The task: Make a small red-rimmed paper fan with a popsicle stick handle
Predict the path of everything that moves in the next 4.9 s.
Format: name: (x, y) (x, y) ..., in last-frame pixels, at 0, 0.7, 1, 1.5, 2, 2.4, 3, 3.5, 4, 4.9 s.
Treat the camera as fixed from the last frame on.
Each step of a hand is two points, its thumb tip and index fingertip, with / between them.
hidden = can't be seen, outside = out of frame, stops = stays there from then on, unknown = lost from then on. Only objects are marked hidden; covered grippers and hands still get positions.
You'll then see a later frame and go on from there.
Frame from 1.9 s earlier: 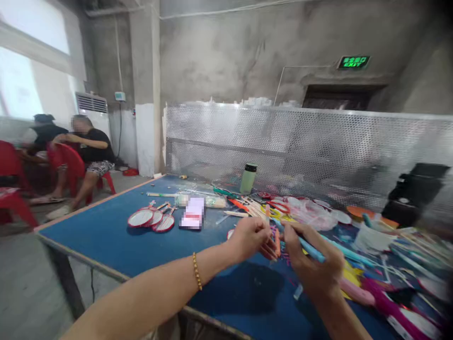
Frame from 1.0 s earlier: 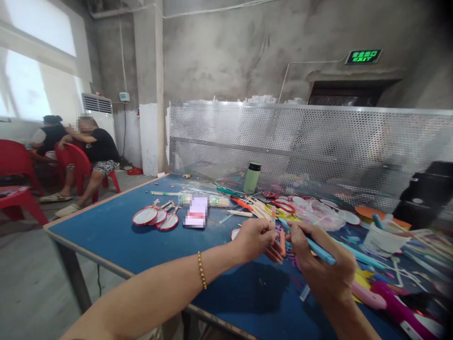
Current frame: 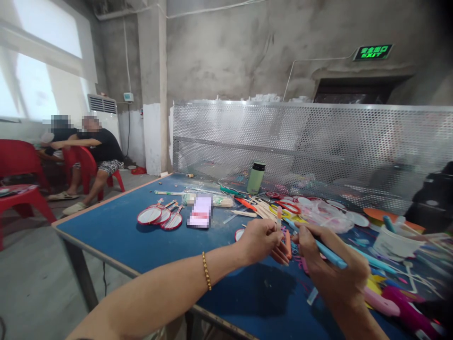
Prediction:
light blue craft knife: (319, 246) (321, 247) (315, 247) (310, 246) stops
right hand: (302, 229)/(298, 232) (304, 229)/(299, 230) (297, 231)/(292, 231) (296, 230)/(290, 233) (295, 229)/(289, 234) stops

